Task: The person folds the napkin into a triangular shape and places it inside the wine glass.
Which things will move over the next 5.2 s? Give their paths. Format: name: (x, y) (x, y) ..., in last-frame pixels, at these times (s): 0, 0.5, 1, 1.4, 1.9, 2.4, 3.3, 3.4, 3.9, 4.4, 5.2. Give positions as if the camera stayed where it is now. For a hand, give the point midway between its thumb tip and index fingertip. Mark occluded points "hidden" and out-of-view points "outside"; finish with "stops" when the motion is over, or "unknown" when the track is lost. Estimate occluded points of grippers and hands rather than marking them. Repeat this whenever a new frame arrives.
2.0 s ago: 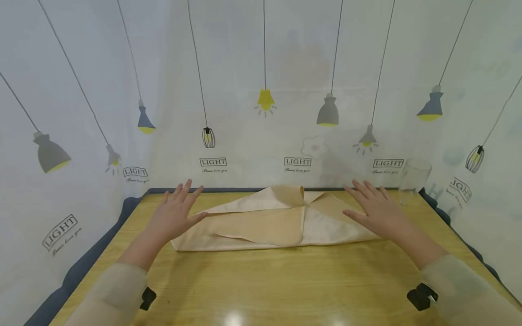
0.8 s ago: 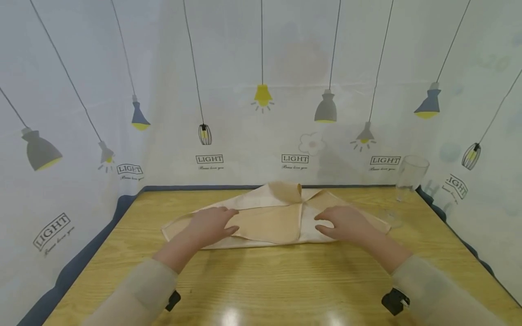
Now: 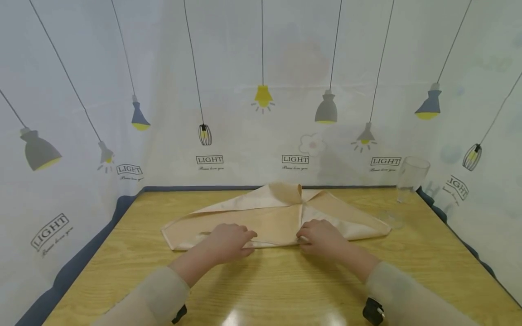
peach satin napkin: (276, 220) (276, 220) (276, 220) (276, 220) (276, 220) (276, 220) (277, 222) (277, 222) (279, 224) (279, 225) (278, 237)
left hand: (255, 240) (252, 242) (250, 243) (263, 242) (262, 243) (261, 240) (246, 243) (245, 244) (239, 241) (232, 240) (229, 257)
right hand: (298, 239) (297, 240) (294, 239) (290, 233) (287, 228) (295, 237) (299, 238) (300, 240) (303, 245) (303, 246) (305, 260)

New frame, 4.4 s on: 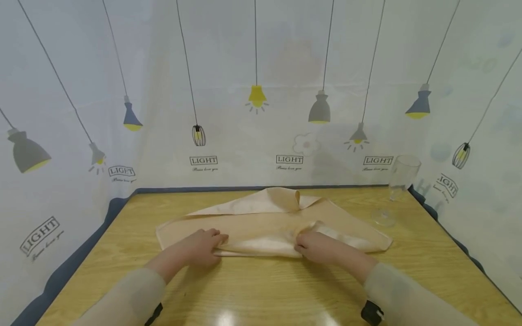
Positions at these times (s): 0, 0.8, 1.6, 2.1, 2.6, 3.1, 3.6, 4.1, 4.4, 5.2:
peach satin napkin: (273, 225) (273, 237) (275, 238) (276, 239) (277, 239) (277, 238) (276, 234) stops
left hand: (227, 241) (224, 257) (223, 236) (238, 225) (255, 221) (261, 215) (260, 199) (261, 217) (259, 221) (259, 224)
right hand: (298, 246) (299, 260) (302, 263) (300, 263) (301, 263) (301, 264) (301, 264) (297, 260) (299, 264) (298, 246)

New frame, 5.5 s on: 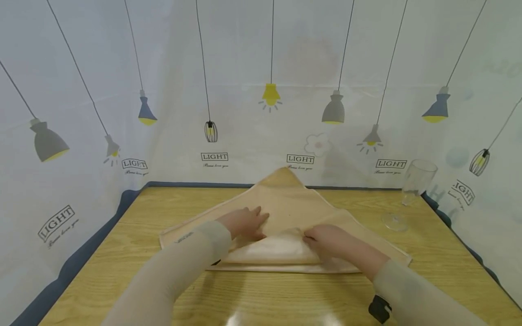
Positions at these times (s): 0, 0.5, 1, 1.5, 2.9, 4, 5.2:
peach satin napkin: (285, 233) (284, 233) (284, 236) (283, 243) (284, 249) (282, 244) (281, 251)
left hand: (268, 222) (261, 219) (241, 223) (241, 229) (207, 243) (190, 252) (188, 259)
right hand: (307, 239) (308, 236) (311, 243) (313, 246) (298, 209) unknown

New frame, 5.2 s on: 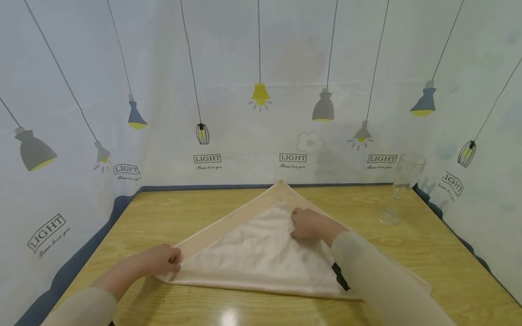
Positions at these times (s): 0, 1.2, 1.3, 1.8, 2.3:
right hand: (291, 222) (288, 207) (287, 206) (286, 202) (297, 207)

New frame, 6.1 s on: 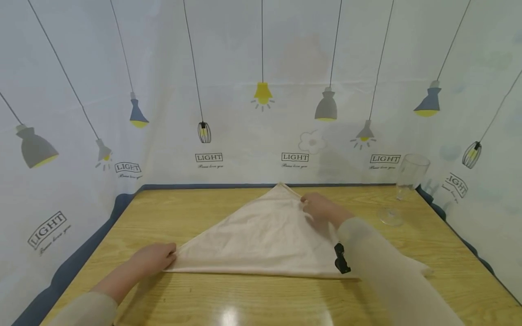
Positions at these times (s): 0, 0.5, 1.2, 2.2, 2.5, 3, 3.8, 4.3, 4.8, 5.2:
left hand: (179, 253) (179, 253) (178, 252) (177, 251) (177, 252) (176, 251) (171, 252) (171, 252) (168, 253) (165, 255)
right hand: (301, 203) (300, 206) (294, 204) (289, 200) (284, 196) (284, 193) (297, 202) (310, 217) (327, 232) (350, 239)

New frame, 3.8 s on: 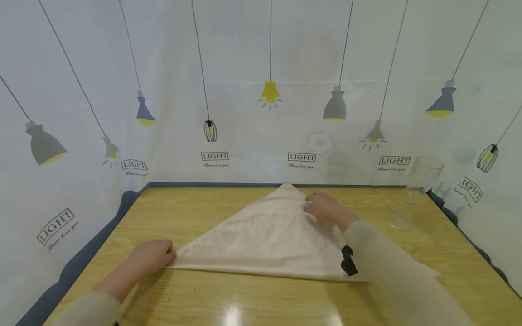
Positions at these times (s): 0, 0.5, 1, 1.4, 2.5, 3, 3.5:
right hand: (304, 203) (316, 219) (334, 234) (358, 242) (418, 263) unknown

